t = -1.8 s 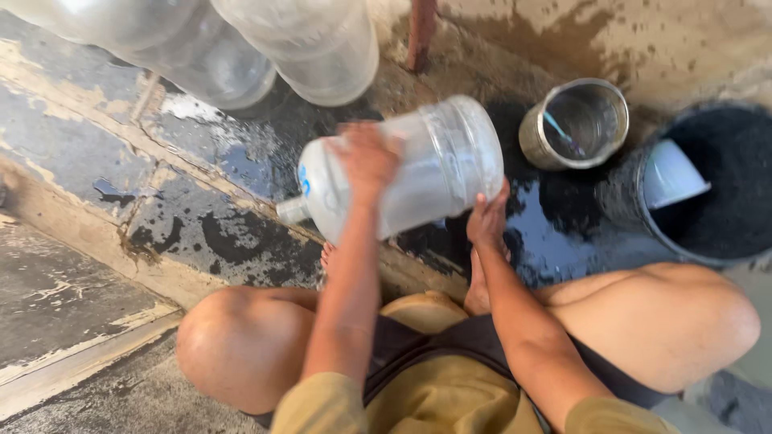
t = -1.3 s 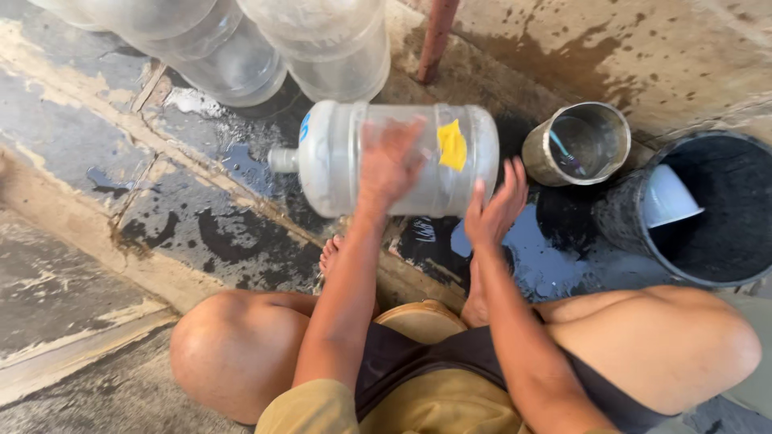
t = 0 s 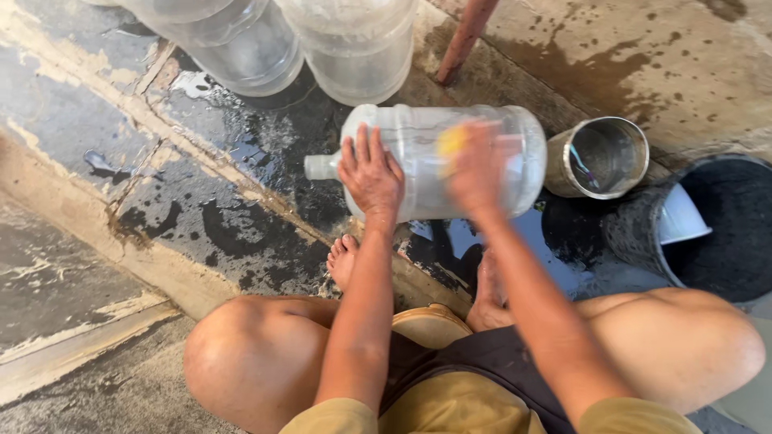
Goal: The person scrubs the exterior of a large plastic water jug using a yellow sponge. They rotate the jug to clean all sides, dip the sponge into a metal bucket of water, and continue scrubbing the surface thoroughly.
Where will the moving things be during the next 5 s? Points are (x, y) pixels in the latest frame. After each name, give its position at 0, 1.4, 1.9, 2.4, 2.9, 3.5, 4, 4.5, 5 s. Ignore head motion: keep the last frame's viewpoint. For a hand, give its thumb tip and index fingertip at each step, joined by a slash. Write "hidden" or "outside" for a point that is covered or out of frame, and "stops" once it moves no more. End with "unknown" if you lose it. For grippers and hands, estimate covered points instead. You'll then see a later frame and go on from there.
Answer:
large clear plastic water jug: (437, 163) (466, 170) (472, 158) (481, 157) (476, 148) (469, 172) (470, 152) (480, 147) (476, 149)
yellow sponge: (452, 142) (463, 144) (640, 130) (606, 129) (420, 132) (463, 153) (416, 136) (603, 153) (545, 112)
left hand: (384, 152)/(372, 129) (419, 184)/(404, 165) (412, 175)/(405, 152) (418, 182)/(413, 157) (420, 174)/(393, 157) (419, 182)/(404, 166) (418, 167)/(406, 146) (426, 168)/(417, 149) (419, 172)/(411, 154)
right hand: (456, 156)/(467, 125) (461, 156)/(477, 130) (627, 132)/(629, 129) (599, 133)/(606, 125) (433, 169)/(442, 134) (472, 162)/(479, 137) (435, 149)/(426, 133) (616, 154)/(622, 146) (530, 137)/(542, 114)

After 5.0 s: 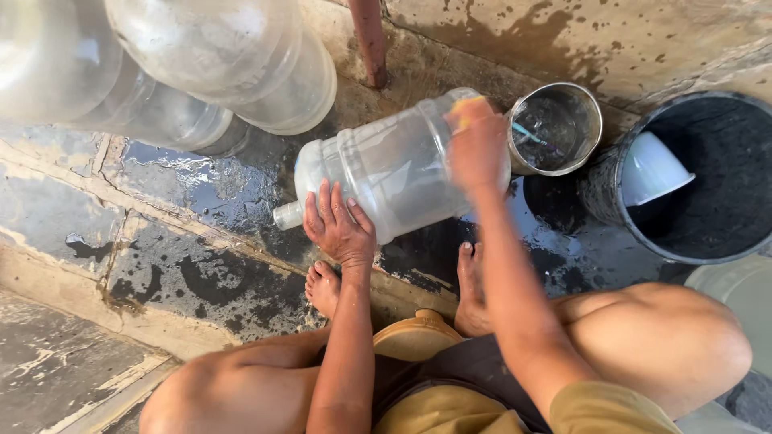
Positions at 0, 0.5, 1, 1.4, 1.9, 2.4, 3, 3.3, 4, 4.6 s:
large clear plastic water jug: (401, 166) (392, 180) (378, 173) (388, 174) (387, 175) (396, 177) (395, 169) (404, 168) (398, 154) (417, 179)
yellow sponge: (466, 110) (415, 114) (410, 149) (365, 152) (323, 172) (445, 125) (460, 108) (326, 157) (531, 121) (403, 141)
left hand: (349, 203)/(335, 187) (354, 212)/(319, 203) (356, 214)/(323, 211) (364, 224)/(336, 216) (359, 201)/(335, 183) (368, 215)/(349, 202) (349, 201)/(334, 181) (364, 215)/(342, 200) (318, 192)/(293, 192) (386, 173)/(336, 124)
right hand: (458, 138)/(463, 112) (410, 138)/(412, 118) (418, 165)/(421, 156) (374, 172)/(379, 145) (349, 181)/(341, 155) (450, 142)/(454, 115) (449, 131)/(468, 99) (337, 195)/(341, 155) (508, 117)/(519, 93) (428, 173)/(423, 111)

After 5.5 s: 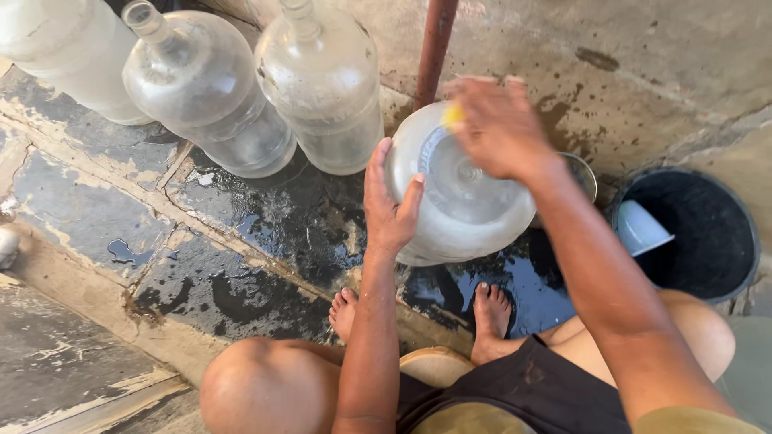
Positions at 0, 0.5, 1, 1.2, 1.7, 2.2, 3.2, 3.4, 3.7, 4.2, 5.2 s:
large clear plastic water jug: (458, 183) (439, 178) (438, 175) (434, 174) (423, 181) (427, 196) (442, 185) (443, 181) (454, 183) (445, 182) (434, 169)
yellow sponge: (454, 116) (452, 194) (449, 156) (453, 160) (455, 108) (480, 136) (479, 150) (502, 178) (395, 124) (463, 119) (508, 141)
left hand: (416, 178)/(384, 143) (397, 174)/(368, 141) (397, 176)/(366, 142) (399, 175)/(366, 142) (403, 177)/(370, 143) (410, 178)/(380, 145) (397, 180)/(371, 149) (404, 178)/(374, 146) (410, 180)/(373, 146) (402, 181)/(377, 156) (398, 169)/(365, 142)
right hand: (457, 137)/(451, 99) (459, 201)/(450, 154) (452, 174)/(453, 163) (465, 160)/(461, 155) (448, 124)/(438, 99) (468, 137)/(471, 92) (456, 159)/(480, 113) (481, 176)/(517, 133) (386, 173)/(377, 123) (435, 133)/(468, 88) (495, 160)/(512, 120)

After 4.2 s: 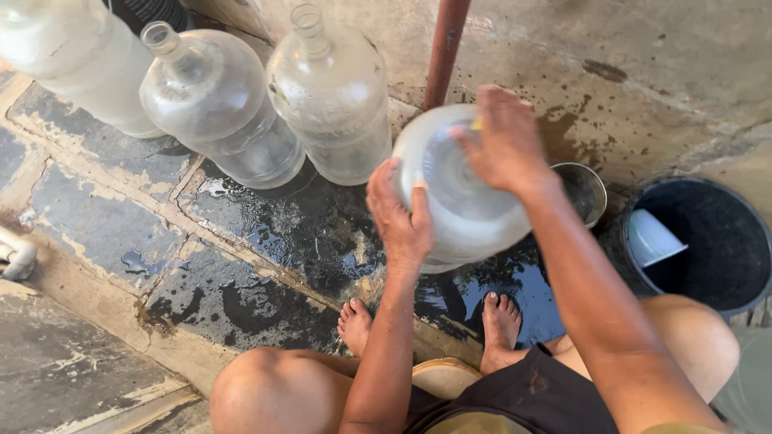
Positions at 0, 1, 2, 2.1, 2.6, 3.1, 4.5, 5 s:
large clear plastic water jug: (462, 187) (450, 174) (459, 176) (447, 173) (471, 183) (464, 183) (466, 175) (469, 170)
yellow sponge: (478, 123) (524, 144) (491, 119) (523, 145) (483, 98) (489, 126) (427, 159) (436, 163)
left hand: (418, 187)/(393, 164) (414, 175)/(381, 150) (426, 180)/(385, 148) (424, 179)/(381, 155) (438, 173)/(396, 132) (436, 183)/(397, 150) (412, 179)/(392, 151) (411, 177)/(391, 147)
right hand: (450, 138)/(482, 92) (512, 164)/(529, 123) (468, 138)/(479, 108) (506, 152)/(530, 119) (460, 155)/(475, 109) (463, 146)/(494, 99) (439, 195)/(433, 161) (434, 221)/(437, 163)

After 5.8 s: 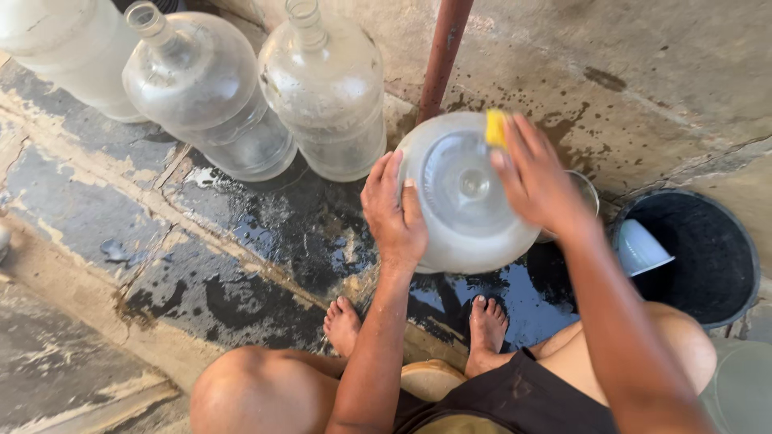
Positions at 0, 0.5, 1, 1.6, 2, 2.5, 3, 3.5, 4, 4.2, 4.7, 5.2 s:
large clear plastic water jug: (464, 193) (459, 181) (477, 197) (475, 206) (471, 207) (461, 194) (438, 174) (447, 166) (431, 172) (462, 184) (451, 186) (450, 189)
yellow sponge: (496, 129) (516, 179) (419, 122) (512, 141) (500, 146) (513, 177) (573, 173) (567, 172) (461, 163) (490, 109) (443, 119) (474, 118)
left hand: (406, 184)/(396, 152) (429, 193)/(390, 152) (433, 197)/(390, 153) (460, 191)/(438, 126) (449, 184)/(426, 139) (423, 184)/(421, 132) (389, 183)/(392, 134) (394, 173)/(398, 127) (377, 160)/(380, 128) (410, 169)/(413, 136) (396, 168)/(394, 137) (412, 178)/(384, 138)
right hand: (496, 158)/(510, 122) (508, 213)/(531, 173) (421, 159)/(421, 131) (506, 182)/(518, 126) (489, 174)/(506, 131) (497, 201)/(528, 158) (571, 172)/(576, 169) (565, 168)/(567, 164) (446, 211)/(456, 144) (426, 174)/(447, 112) (404, 183)/(414, 123) (478, 134)/(473, 112)

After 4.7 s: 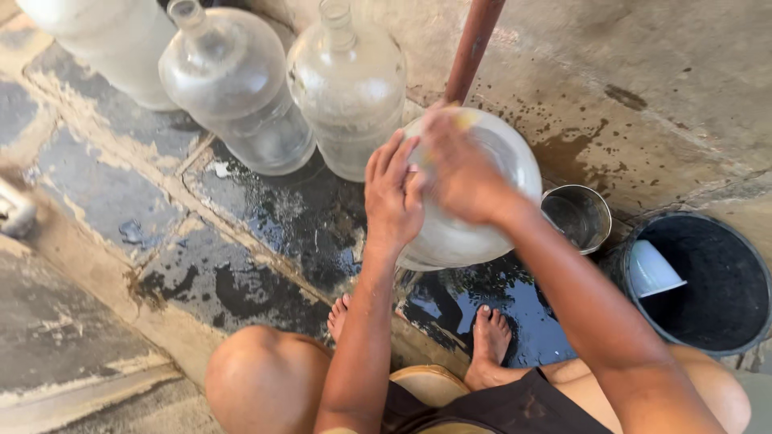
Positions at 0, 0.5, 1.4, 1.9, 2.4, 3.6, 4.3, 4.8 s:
large clear plastic water jug: (464, 189) (463, 192) (455, 188) (448, 177) (468, 210) (461, 202) (447, 200) (457, 198)
yellow sponge: (461, 122) (492, 122) (523, 179) (492, 220) hidden (502, 202) (506, 159) (511, 157)
left hand: (411, 168)/(411, 136) (426, 179)/(401, 136) (433, 179)/(429, 141) (423, 175)/(414, 142) (439, 190)/(405, 136) (398, 202)/(382, 177) (390, 213)/(360, 193) (388, 204)/(370, 186)
right hand: (417, 183)/(432, 124) (496, 139)/(492, 116) (524, 190)/(533, 156) (485, 225)/(521, 183) (491, 147)/(489, 137) (502, 225)/(509, 192) (487, 170)/(504, 146) (491, 172)/(501, 151)

